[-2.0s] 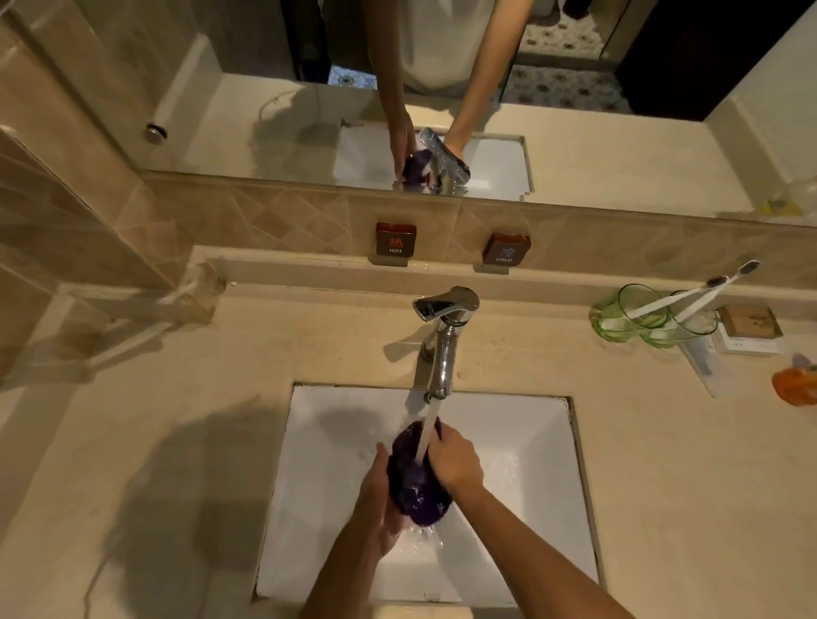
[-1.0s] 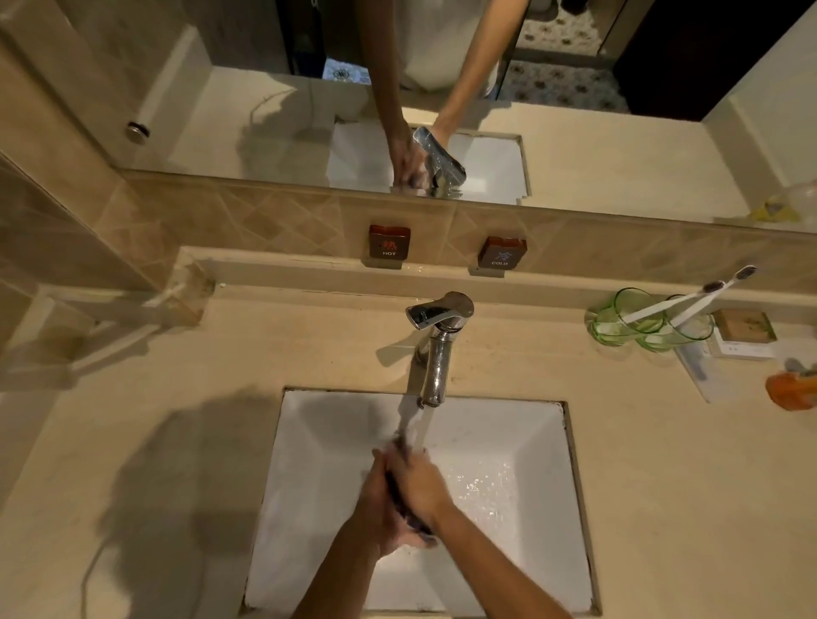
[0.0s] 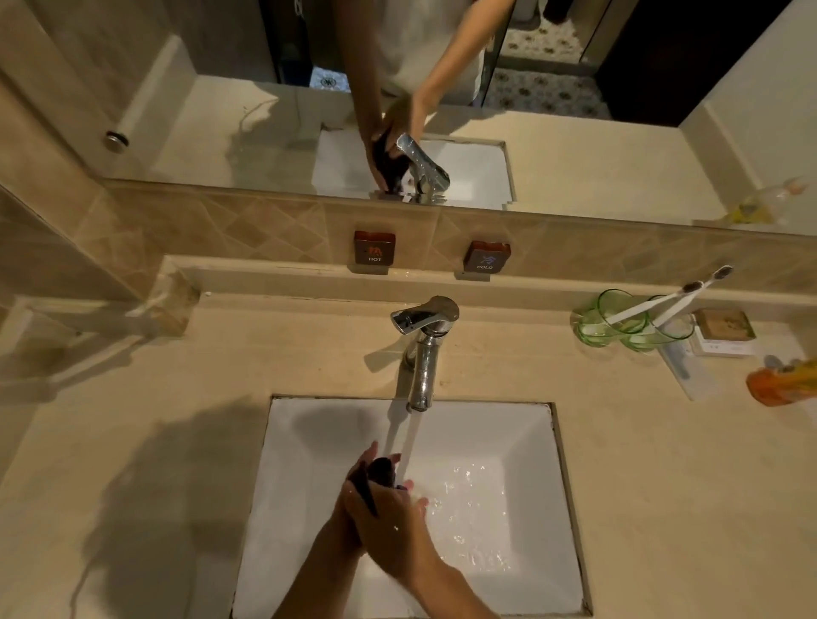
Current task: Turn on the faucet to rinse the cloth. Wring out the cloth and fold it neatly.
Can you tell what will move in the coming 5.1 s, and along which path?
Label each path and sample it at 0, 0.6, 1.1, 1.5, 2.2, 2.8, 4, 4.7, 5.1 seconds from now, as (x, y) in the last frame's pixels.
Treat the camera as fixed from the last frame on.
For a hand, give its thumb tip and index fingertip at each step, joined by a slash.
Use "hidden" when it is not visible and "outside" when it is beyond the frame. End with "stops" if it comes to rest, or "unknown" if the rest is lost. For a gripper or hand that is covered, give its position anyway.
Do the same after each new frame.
purple cloth: hidden hidden hidden hidden (411, 485) (399, 503) (532, 595) (424, 589) (382, 581)

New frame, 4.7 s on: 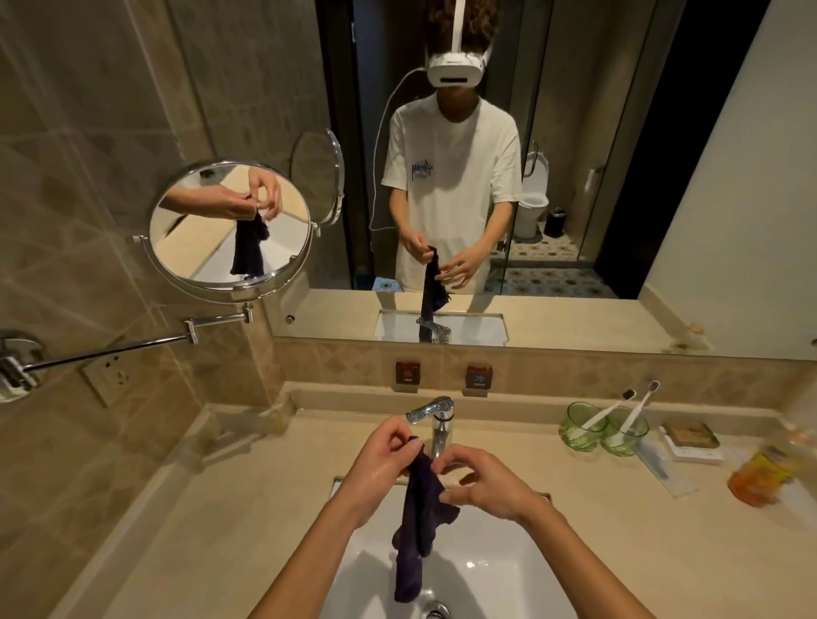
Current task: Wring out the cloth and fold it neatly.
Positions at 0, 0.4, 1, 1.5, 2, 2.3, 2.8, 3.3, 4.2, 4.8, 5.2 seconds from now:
purple cloth: (420, 513) (398, 502) (420, 496) (425, 491) (421, 490) (422, 481) (435, 458) (411, 450) (419, 433) (411, 429) (407, 440)
left hand: (420, 443)/(412, 451) (386, 424)/(380, 432) (364, 409)/(364, 418) (399, 411)/(394, 413) (424, 438)/(423, 428) (376, 455)/(396, 456) (316, 429)/(332, 435) (357, 385)/(316, 386) (417, 348)/(388, 359) (396, 265)/(426, 291) (416, 412)/(412, 370)
right hand: (441, 498)/(437, 479) (428, 498)/(443, 494) (439, 471)/(448, 470) (428, 424)/(429, 439) (436, 427)/(425, 437) (455, 410)/(446, 423) (526, 375)/(520, 391) (503, 390)/(558, 395) (434, 353)/(467, 378) (381, 355)/(404, 301) (371, 324)/(385, 343)

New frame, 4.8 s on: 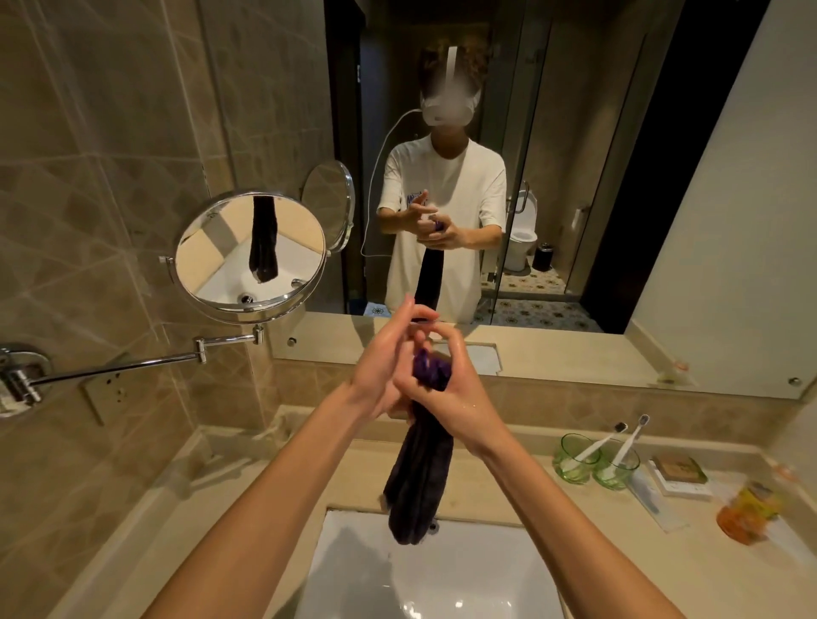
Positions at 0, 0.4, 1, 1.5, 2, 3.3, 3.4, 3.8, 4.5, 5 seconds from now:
purple cloth: (424, 453) (418, 464) (429, 440) (463, 473) (459, 461) (440, 492) (431, 496) (406, 518) (412, 493) (415, 512)
left hand: (415, 295)/(440, 320) (429, 436)/(421, 396) (412, 542)/(411, 535) (387, 464)/(402, 460) (464, 396)/(465, 394) (448, 495)/(456, 515) (413, 471)/(456, 503) (424, 471)/(441, 485) (435, 520)/(450, 508) (428, 528)/(422, 508)
right hand: (396, 380)/(419, 329) (387, 349)/(400, 369) (453, 297)/(459, 317) (546, 376)/(548, 401) (448, 388)/(448, 370) (436, 436)/(434, 446) (426, 439)/(427, 441) (401, 561)/(400, 466) (415, 460)/(405, 442) (428, 510)/(427, 491)

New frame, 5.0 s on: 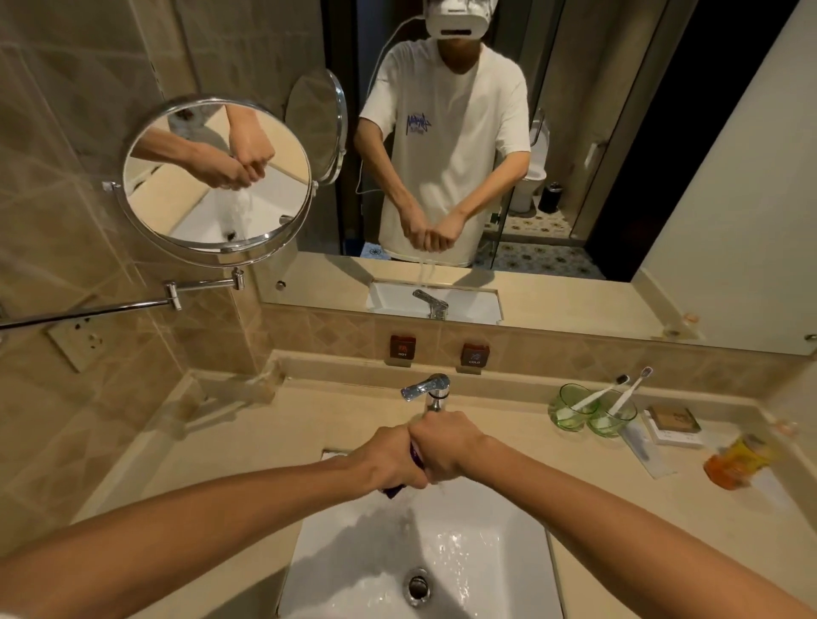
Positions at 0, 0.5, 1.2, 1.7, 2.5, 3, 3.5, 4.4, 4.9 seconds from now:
purple cloth: (411, 465) (415, 466) (405, 401) (403, 445) (447, 428) (399, 451) (420, 409) (433, 434) (485, 433)
left hand: (424, 481)/(419, 462) (442, 509)/(441, 475) (425, 438)/(434, 421) (414, 444)/(410, 444) (456, 499)/(465, 468) (414, 451)/(410, 440) (424, 455)/(424, 406) (434, 355)/(443, 319) (452, 405)/(475, 398)
right hand: (425, 463)/(424, 444) (428, 454)/(407, 418) (422, 354)/(413, 345) (443, 418)/(433, 408) (431, 370)/(414, 351) (448, 417)/(436, 413) (430, 439)/(409, 385) (454, 331)/(457, 329) (559, 329)/(565, 323)

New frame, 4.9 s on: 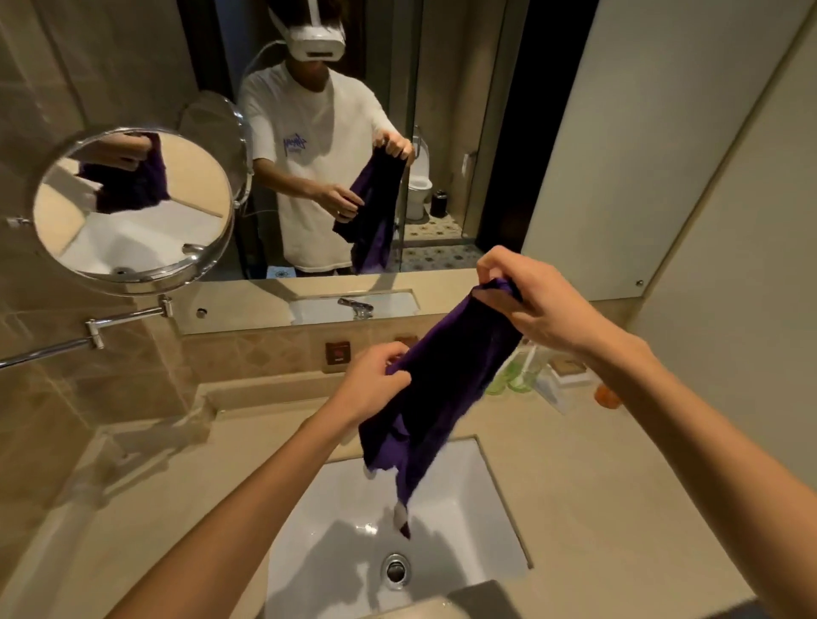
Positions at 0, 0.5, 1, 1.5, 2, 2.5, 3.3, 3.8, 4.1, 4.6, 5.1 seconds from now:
purple cloth: (437, 387) (554, 391) (626, 392) (607, 399) (612, 393) (627, 351) (588, 483) (594, 483) (587, 490) (578, 495) (576, 496)
left hand: (404, 376)/(421, 366) (459, 351)/(468, 370) (523, 363)/(522, 366) (497, 373)/(496, 372) (499, 356)/(505, 363) (531, 324)/(531, 326) (563, 573)/(548, 589) (542, 559)/(538, 592) (534, 452)/(521, 451) (523, 451)/(512, 433) (488, 432)/(480, 428)
right hand: (476, 289)/(480, 285) (630, 302)/(635, 298) (703, 327)/(701, 335) (685, 339)/(679, 349) (689, 346)/(690, 361) (686, 316)/(680, 322) (701, 546)/(684, 545) (696, 517)/(701, 533) (612, 441)/(599, 435) (586, 441)/(579, 422) (584, 415)/(581, 412)

